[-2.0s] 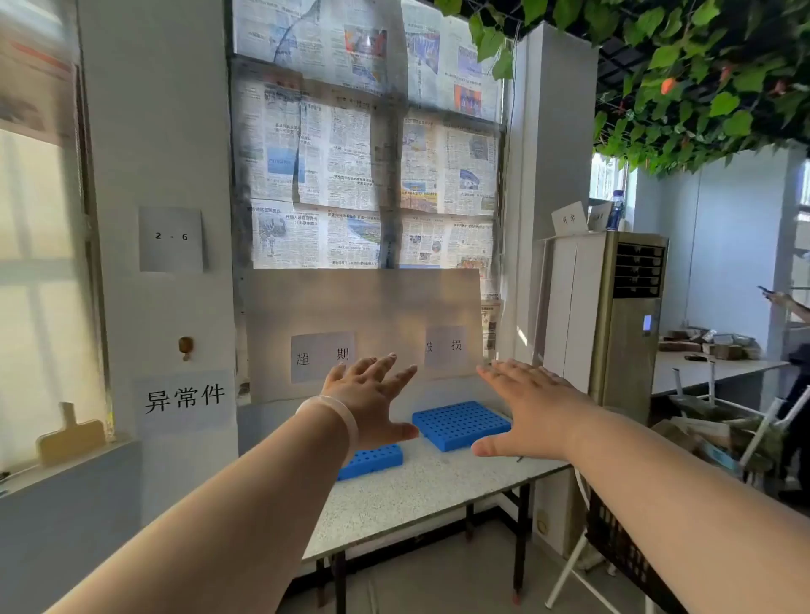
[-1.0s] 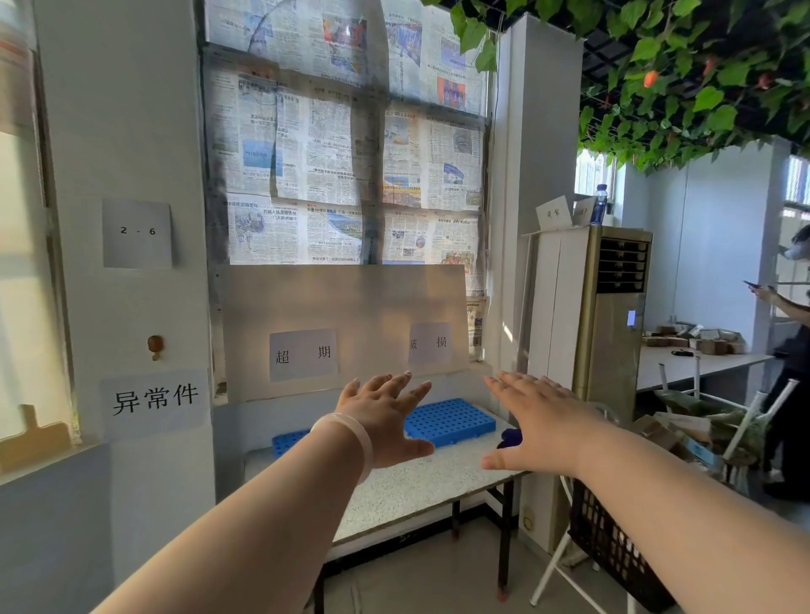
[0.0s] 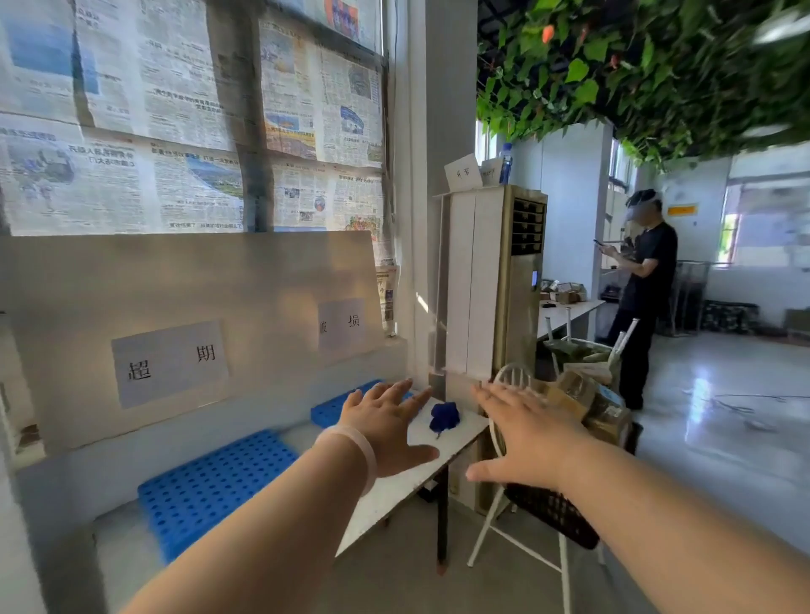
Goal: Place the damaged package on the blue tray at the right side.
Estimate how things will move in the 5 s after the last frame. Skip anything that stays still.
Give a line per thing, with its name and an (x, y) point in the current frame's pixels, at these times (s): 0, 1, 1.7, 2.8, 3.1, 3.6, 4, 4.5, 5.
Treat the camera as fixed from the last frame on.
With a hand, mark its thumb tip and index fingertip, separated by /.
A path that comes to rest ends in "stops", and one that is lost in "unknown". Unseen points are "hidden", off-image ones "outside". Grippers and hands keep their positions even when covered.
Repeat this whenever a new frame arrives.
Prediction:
taped cardboard box with blue note and red-marked label: (572, 395) (572, 395) (572, 395) (583, 383) (571, 365) (543, 352) (520, 348) (501, 348) (489, 348)
left hand: (438, 445)/(433, 381) (577, 404)/(570, 374) (569, 388)/(571, 366) (578, 392)/(573, 375) (580, 368)/(559, 360) (547, 349)/(524, 349) (517, 346)/(504, 344) (498, 351)/(480, 343) (490, 347)/(470, 345)
right hand: (463, 465)/(470, 373) (584, 408)/(593, 372) (574, 392)/(593, 371) (582, 393)/(592, 399) (581, 362)/(583, 364) (550, 355)/(559, 348) (525, 348)/(539, 343) (504, 350)/(507, 341) (496, 353)/(492, 340)

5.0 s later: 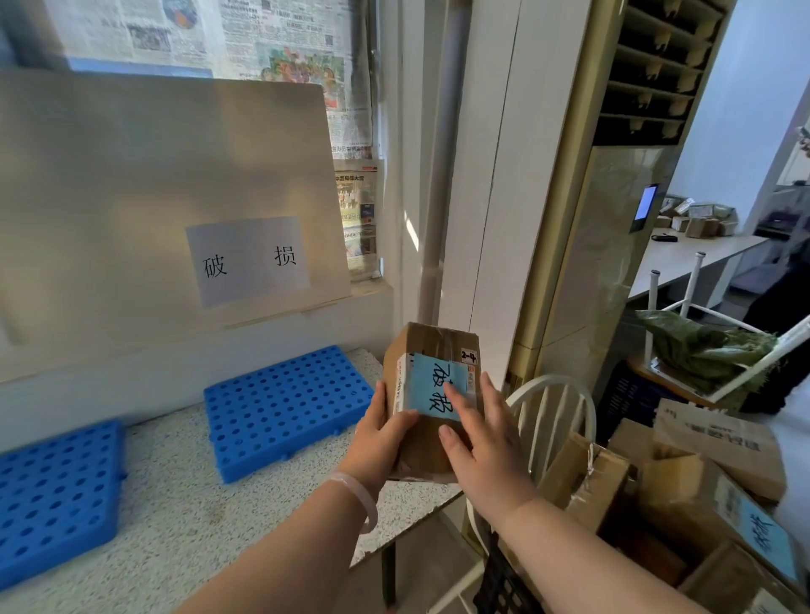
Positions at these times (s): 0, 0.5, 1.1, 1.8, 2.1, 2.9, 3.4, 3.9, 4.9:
taped cardboard box with blue note and red-marked label: (432, 400) (385, 404) (300, 402) (265, 415) (248, 421) (246, 395) (245, 382) (241, 371) (238, 373)
left hand: (425, 404)/(393, 376) (374, 413)/(361, 383) (281, 398)/(245, 390) (233, 412)/(176, 383) (223, 420)/(160, 391) (230, 403)/(198, 372) (233, 386)/(200, 371) (231, 373)/(199, 362) (245, 366)/(225, 333)
right hand: (440, 424)/(442, 380) (383, 430)/(390, 381) (298, 421)/(339, 372) (283, 425)/(346, 380) (279, 415)/(291, 371) (251, 394)/(255, 364) (250, 378)/(253, 354) (247, 364)/(251, 345) (252, 372)/(259, 333)

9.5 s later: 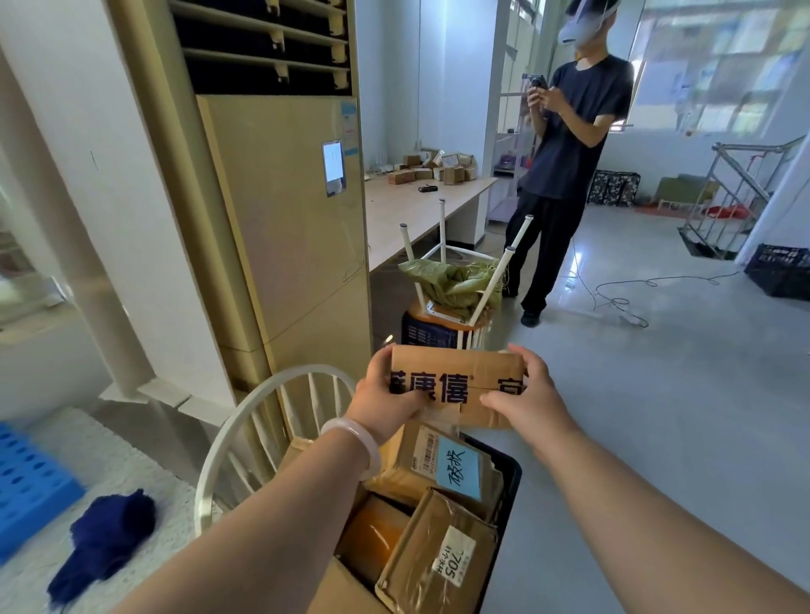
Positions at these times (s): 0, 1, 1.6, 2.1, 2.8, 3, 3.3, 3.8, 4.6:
square cardboard box with black print and blue note: (456, 385) (381, 379) (167, 448) outside outside outside outside outside outside
left hand: (428, 396)/(402, 348) (342, 377)/(306, 370) (170, 462)/(46, 432) outside outside outside outside outside outside
right hand: (480, 395)/(506, 346) (418, 366)/(442, 359) (230, 430)/(287, 413) outside outside outside outside outside outside

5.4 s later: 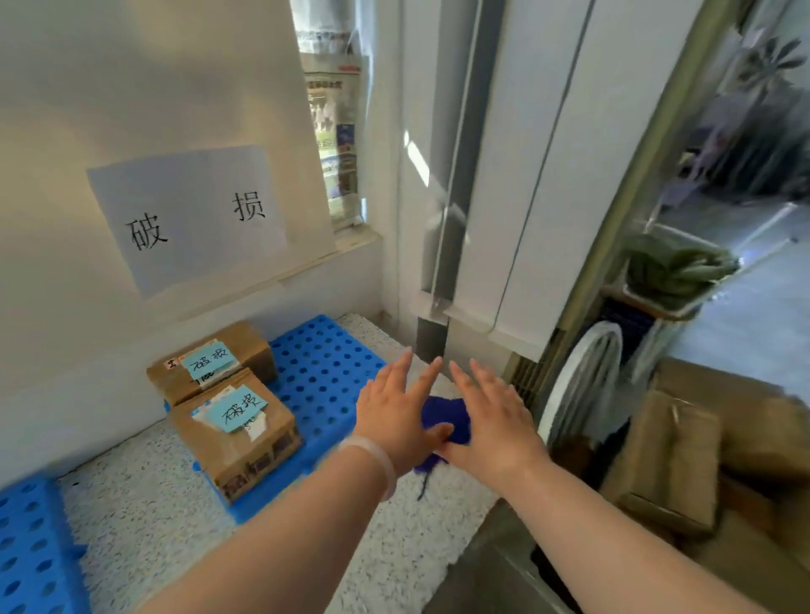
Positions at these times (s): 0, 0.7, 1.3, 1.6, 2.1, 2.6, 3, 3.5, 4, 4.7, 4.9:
narrow cardboard box with barcode and blue note: (775, 437) (775, 437) (775, 437) (775, 437) outside outside outside outside outside (604, 373) (504, 381)
left hand: (452, 418)/(437, 351) (776, 478)/(778, 397) outside outside outside outside outside outside outside (676, 405)/(609, 314) (557, 406)/(496, 323)
right hand: (429, 433)/(454, 354) (758, 479)/outside outside outside outside outside outside outside outside (657, 387)/(679, 330) (532, 390)/(548, 334)

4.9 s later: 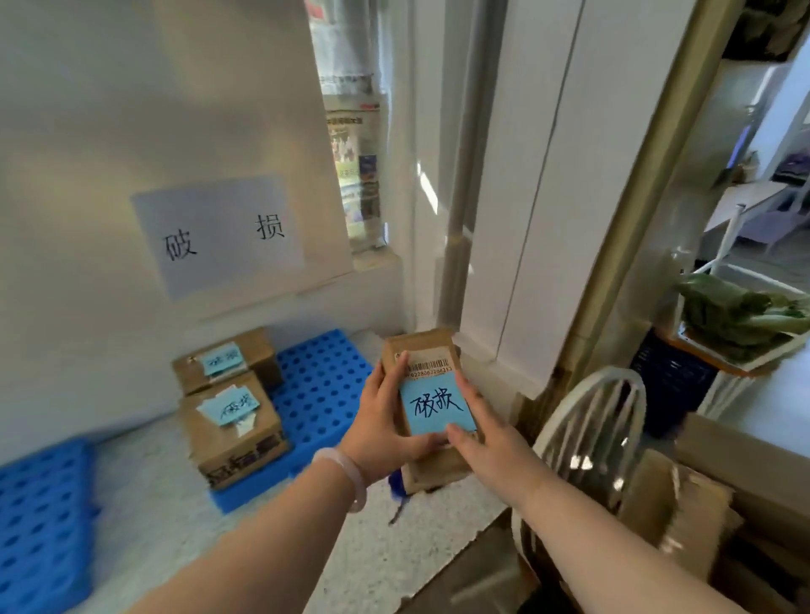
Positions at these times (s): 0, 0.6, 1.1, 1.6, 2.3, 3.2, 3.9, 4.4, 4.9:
narrow cardboard box with barcode and blue note: (430, 408) (277, 394) (295, 363) (290, 352) (278, 346) (278, 346) (278, 346) hidden hidden
left hand: (450, 436)/(408, 350) (283, 419)/(243, 359) (301, 370)/(266, 334) (308, 367)/(271, 346) (296, 375)/(272, 342) (301, 374)/(279, 331) (483, 433)/(476, 357) (749, 553)/(748, 458) outside
right hand: (441, 418)/(457, 364) (290, 400)/(299, 354) (309, 363)/(314, 333) (300, 359)/(305, 332) (292, 375)/(291, 336) (294, 400)/(303, 336) (450, 448)/(489, 375) (750, 567)/outside outside

